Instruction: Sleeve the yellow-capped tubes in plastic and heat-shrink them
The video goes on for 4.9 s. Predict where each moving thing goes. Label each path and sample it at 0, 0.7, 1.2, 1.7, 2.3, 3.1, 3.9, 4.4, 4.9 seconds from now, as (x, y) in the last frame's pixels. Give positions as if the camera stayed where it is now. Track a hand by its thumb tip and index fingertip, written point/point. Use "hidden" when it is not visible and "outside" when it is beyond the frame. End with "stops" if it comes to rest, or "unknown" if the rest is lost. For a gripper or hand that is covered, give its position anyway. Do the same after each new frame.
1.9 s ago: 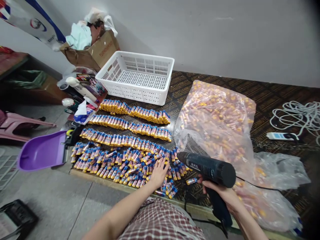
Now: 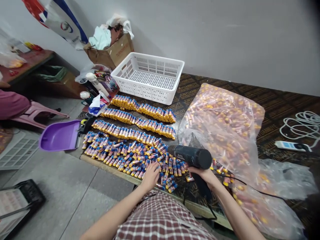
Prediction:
black heat gun: (194, 159) (206, 182) (204, 164) (184, 153) (151, 139) (118, 126) (180, 153) (168, 145) (146, 135)
left hand: (157, 174)/(162, 169) (168, 151)/(166, 142) (166, 166)/(170, 161) (142, 167)/(145, 162) (117, 167)/(120, 164) (102, 157)/(105, 156) (147, 143)/(149, 138) (140, 136)/(141, 132) (119, 149)/(122, 147)
right hand: (186, 167)/(186, 167) (204, 194)/(202, 193) (198, 172)/(197, 172) (179, 163)/(179, 163) (144, 149)/(146, 147) (111, 135)/(115, 135) (170, 158)/(171, 160) (159, 152)/(161, 154) (138, 142)/(140, 145)

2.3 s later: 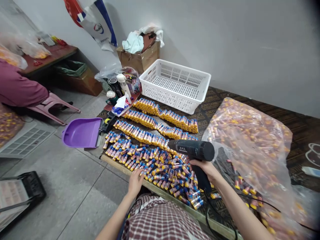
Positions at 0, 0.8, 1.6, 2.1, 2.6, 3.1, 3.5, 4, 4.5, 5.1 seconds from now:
black heat gun: (195, 152) (159, 133) (227, 171) (212, 160) (186, 146) (159, 129) (137, 120) (126, 115) (141, 123) (169, 137)
left hand: (142, 174)/(145, 171) (126, 161)/(128, 159) (173, 152)/(175, 147) (165, 143)/(165, 139) (147, 155)/(149, 153) (122, 157)/(124, 156) (114, 158)/(117, 155) (110, 155)/(112, 153) (112, 152)/(115, 150) (137, 132)/(133, 124)
right hand: (190, 161)/(188, 160) (153, 141)/(154, 141) (216, 175)/(214, 177) (203, 166)/(202, 169) (180, 153)/(178, 155) (153, 138)/(154, 139) (132, 128)/(134, 130) (121, 123)/(123, 124) (135, 131)/(137, 133) (160, 144)/(163, 146)

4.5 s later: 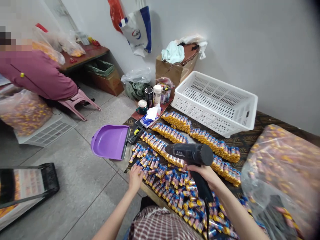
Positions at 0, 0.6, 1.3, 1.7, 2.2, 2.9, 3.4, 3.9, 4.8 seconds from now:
black heat gun: (193, 156) (235, 186) (198, 168) (223, 181) (255, 206) (203, 167) (175, 144) (168, 138) (275, 225)
yellow-capped tube: hidden hidden (148, 160) (154, 156) hidden hidden hidden hidden hidden
left hand: (141, 171)/(143, 169) (169, 153)/(163, 141) (148, 163)/(147, 158) (153, 157)/(155, 153) (184, 173)/(186, 165) (167, 175)/(170, 173) (140, 170)/(144, 168) (135, 176)/(138, 173) (165, 158)/(162, 153)
right hand: (187, 166)/(186, 167) (225, 195)/(221, 192) (191, 180)/(190, 177) (214, 190)/(210, 189) (241, 212)/(236, 211) (196, 177)/(194, 175) (170, 153)/(172, 154) (164, 148)/(165, 148) (263, 234)/(256, 231)

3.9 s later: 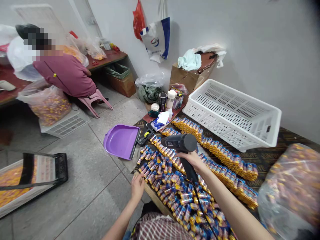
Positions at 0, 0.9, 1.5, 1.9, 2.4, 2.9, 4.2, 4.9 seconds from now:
black heat gun: (182, 145) outside (227, 206) (231, 214) outside outside outside outside
yellow-capped tube: hidden hidden (151, 183) (147, 194) (176, 188) hidden hidden hidden
left hand: (142, 179)/(145, 177) (174, 165)/(171, 159) (153, 184)/(153, 183) (150, 195)/(151, 193) (178, 192)/(179, 190) (238, 209)/(225, 190) (233, 217)/(234, 214) (237, 227)/(231, 214)
right hand: (177, 155)/(177, 155) outside (221, 223)/(220, 218) (227, 235)/(223, 228) outside outside outside outside

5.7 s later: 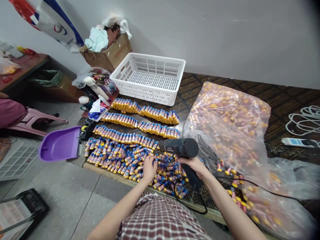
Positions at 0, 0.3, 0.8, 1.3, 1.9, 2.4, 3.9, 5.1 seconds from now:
black heat gun: (183, 149) (207, 162) (174, 150) (138, 139) (105, 129) (93, 125) (140, 141) (109, 131)
small bunch of yellow-capped tubes: (154, 159) (142, 152) (124, 155) (100, 154) (84, 153) (85, 147) hidden hidden
left hand: (154, 162)/(157, 158) (143, 152)/(145, 149) (125, 154)/(128, 152) (101, 153)/(105, 150) (84, 153)/(88, 150) (85, 148)/(88, 146) (105, 152)/(109, 149) (89, 146)/(93, 143)
right hand: (177, 160)/(178, 160) (200, 171)/(199, 171) (168, 161)/(168, 160) (131, 148)/(134, 148) (98, 138)/(103, 139) (87, 134)/(92, 134) (132, 150)/(135, 150) (102, 142)/(107, 142)

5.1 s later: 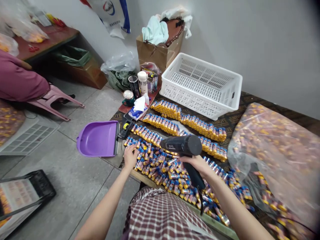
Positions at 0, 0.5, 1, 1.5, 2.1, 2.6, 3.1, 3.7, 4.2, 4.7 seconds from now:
black heat gun: (184, 147) (231, 203) (218, 198) (225, 174) (191, 153) (160, 132) (171, 153) (177, 155) (190, 143) (160, 126)
yellow-capped tube: hidden hidden hidden hidden hidden (132, 156) (142, 165) (129, 149) (145, 131) hidden
left hand: (135, 149)/(137, 147) (170, 145)/(161, 134) (168, 144)/(159, 135) (168, 148)/(163, 139) (150, 150)/(146, 144) (133, 158)/(133, 154) (142, 168)/(144, 168) (131, 151)/(133, 152) (152, 138)/(149, 129) (137, 143)/(133, 136)
right hand: (179, 159)/(179, 159) (226, 215)/(219, 214) (214, 214)/(209, 211) (216, 183)/(213, 180) (185, 164)/(183, 161) (155, 143)/(157, 143) (169, 166)/(170, 167) (172, 167)/(171, 168) (182, 151)/(181, 153) (156, 136)/(157, 136)

